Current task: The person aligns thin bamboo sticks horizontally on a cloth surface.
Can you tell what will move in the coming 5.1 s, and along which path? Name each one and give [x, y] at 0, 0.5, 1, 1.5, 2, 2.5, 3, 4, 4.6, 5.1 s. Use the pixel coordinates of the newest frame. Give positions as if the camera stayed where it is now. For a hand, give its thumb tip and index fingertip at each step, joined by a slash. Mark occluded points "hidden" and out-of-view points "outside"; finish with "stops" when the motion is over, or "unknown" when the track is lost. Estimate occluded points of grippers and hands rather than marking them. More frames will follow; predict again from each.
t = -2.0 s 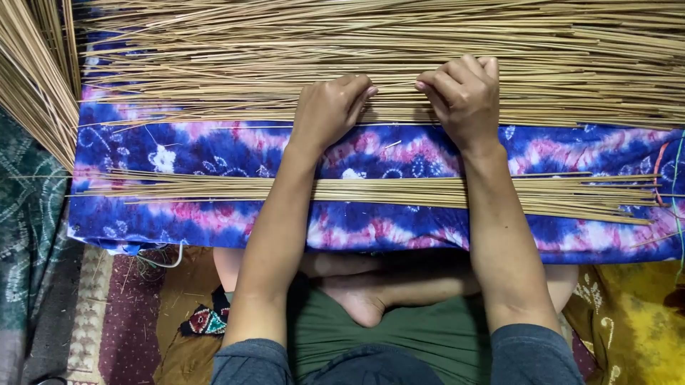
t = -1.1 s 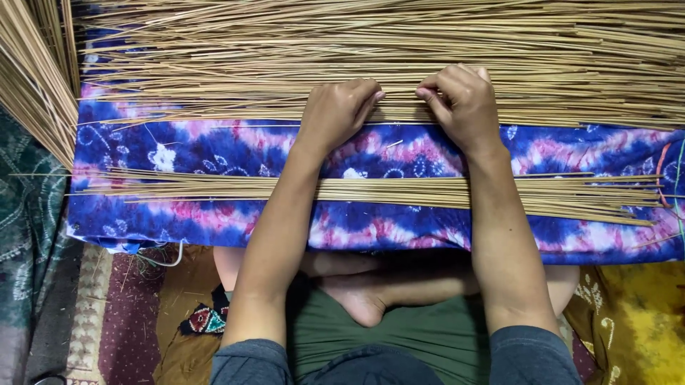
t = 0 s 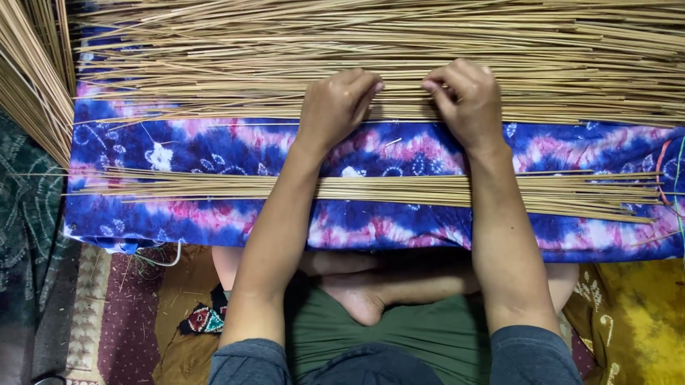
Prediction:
left hand: [377, 81]/[375, 83] [385, 96]/[385, 94] [383, 96]/[384, 94] [369, 78]/[368, 73] [370, 85]/[372, 76] [381, 88]/[382, 83] [381, 94]/[378, 91] [362, 78]/[365, 73] [374, 80]/[373, 78] [382, 87]/[373, 86]
right hand: [422, 81]/[427, 83] [403, 96]/[408, 96] [401, 98]/[402, 95] [427, 76]/[429, 77] [415, 82]/[416, 82] [405, 86]/[409, 84] [402, 88]/[407, 87] [428, 74]/[433, 75] [414, 77]/[419, 80] [411, 84]/[417, 84]

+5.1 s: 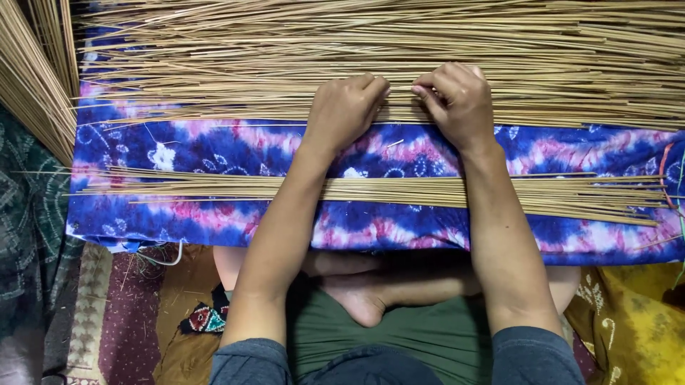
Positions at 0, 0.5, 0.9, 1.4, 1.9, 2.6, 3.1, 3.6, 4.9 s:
single thin bamboo stick: [400, 89] [417, 89] [411, 84] [399, 94] [396, 97] [397, 94] [401, 90] stops
left hand: [384, 90]/[375, 89] [392, 96]/[396, 84] [394, 86]/[382, 86] [391, 94]/[380, 93] [390, 101]/[383, 98] [387, 97]/[384, 94] [386, 94]/[379, 89] [371, 87]/[365, 88] [374, 85]/[366, 85]
right hand: [412, 87]/[418, 87] [459, 71]/[467, 75] [434, 77]/[442, 82] [411, 92]/[415, 91] [402, 98]/[403, 97] [405, 94]/[408, 95] [422, 86]/[427, 88] [455, 75]/[457, 70] [425, 77]/[424, 82]

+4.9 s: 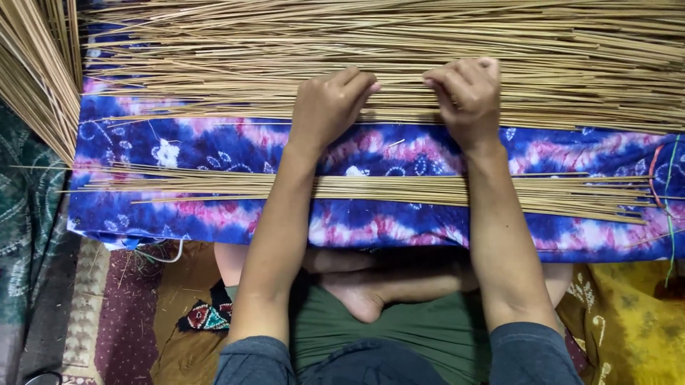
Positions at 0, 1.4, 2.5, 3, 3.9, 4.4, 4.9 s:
small bundle of thin bamboo sticks: [372, 187] [370, 180] [366, 187] [366, 186] [534, 29] [548, 71] [488, 72]
left hand: [376, 81]/[368, 81] [309, 192]/[305, 169] [302, 195]/[298, 181] [301, 188]/[292, 186] [340, 161]/[333, 161] [397, 179]/[393, 141] [451, 178]/[426, 101]
right hand: [426, 74]/[425, 79] [470, 172]/[470, 167] [448, 199]/[467, 184] [450, 194]/[464, 183] [523, 38]/[538, 55] outside/[553, 40] outside/[571, 28]

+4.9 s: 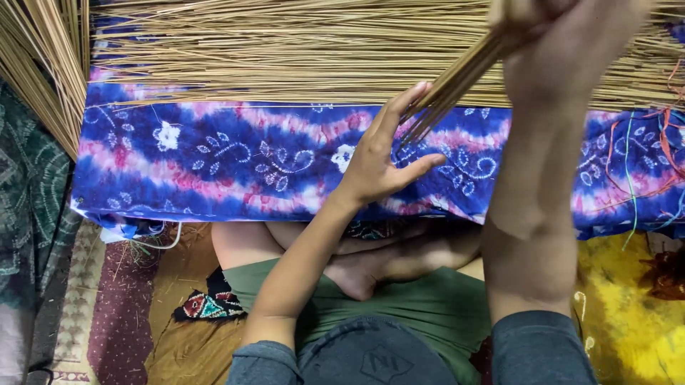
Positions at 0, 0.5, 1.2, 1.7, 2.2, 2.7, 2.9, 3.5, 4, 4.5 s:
small bundle of thin bamboo sticks: [487, 48] [470, 29] [455, 36] [432, 36] [301, 113] [332, 153] [336, 143] [340, 154] [339, 160] [341, 160]
left hand: [446, 162]/[422, 86] [423, 143]/[423, 126] [428, 141]/[417, 143] [407, 144]/[384, 163] [368, 182]/[375, 170] [300, 149]/[308, 137] [300, 140]/[308, 122] [332, 182]/[323, 140] [336, 183]/[323, 144] [339, 187]/[325, 148]
right hand: outside/[559, 11] [409, 72]/[420, 76] [400, 55]/[406, 71] [378, 90]/[379, 111] [437, 146]/[440, 141] [473, 165]/[470, 155] [477, 156]/[473, 140] [438, 186]/[446, 148] [442, 190]/[452, 152] [439, 193]/[452, 153]

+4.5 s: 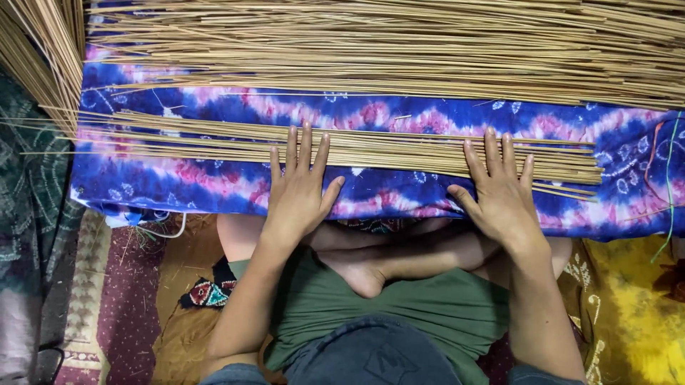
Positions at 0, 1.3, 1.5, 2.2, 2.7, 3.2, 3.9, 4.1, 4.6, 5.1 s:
left hand: [342, 178]/[327, 135] [354, 185]/[344, 140] [354, 185]/[344, 140] [359, 171]/[359, 133] [359, 156]/[350, 121] [354, 156]/[361, 130] [355, 152]/[357, 134] [356, 152]/[357, 133] [377, 174]/[374, 139] [375, 182]/[379, 148]
right hand: [448, 188]/[466, 143] [441, 193]/[455, 151] [442, 193]/[455, 151] [472, 170]/[460, 147] [457, 187]/[451, 152] [462, 178]/[450, 165] [462, 168]/[461, 163] [468, 165]/[467, 157] [464, 182]/[471, 171] [462, 172]/[470, 152]

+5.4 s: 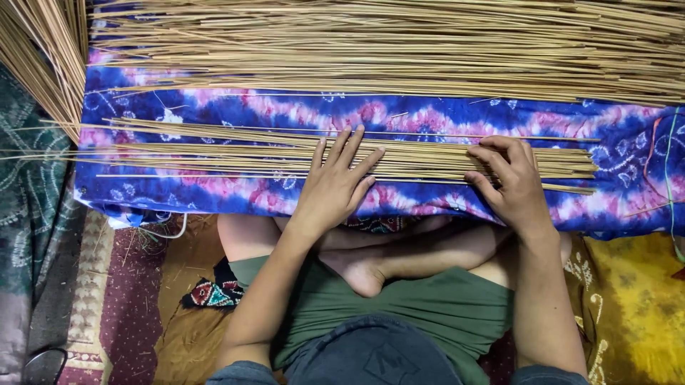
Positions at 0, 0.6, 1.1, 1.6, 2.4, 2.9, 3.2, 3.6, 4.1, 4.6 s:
small bundle of thin bamboo sticks: [342, 158] [344, 160] [343, 160] [346, 157] [344, 158] [342, 156] [347, 160] [347, 167] [344, 172] [346, 181]
left hand: [373, 178]/[384, 150] [371, 181]/[377, 148] [372, 180]/[379, 151] [367, 175]/[376, 154] [356, 173]/[375, 152] [373, 181]/[373, 140] [367, 177]/[373, 149] [367, 176]/[371, 160] [364, 173]/[362, 170] [362, 179]/[359, 175]
right hand: [465, 173]/[468, 148] [570, 198]/[582, 192] [557, 197]/[563, 178] [555, 201]/[556, 191] [561, 203]/[556, 192] [562, 182]/[560, 167] [470, 184]/[472, 150] [465, 176]/[465, 161] [466, 186]/[466, 169] [471, 196]/[472, 188]

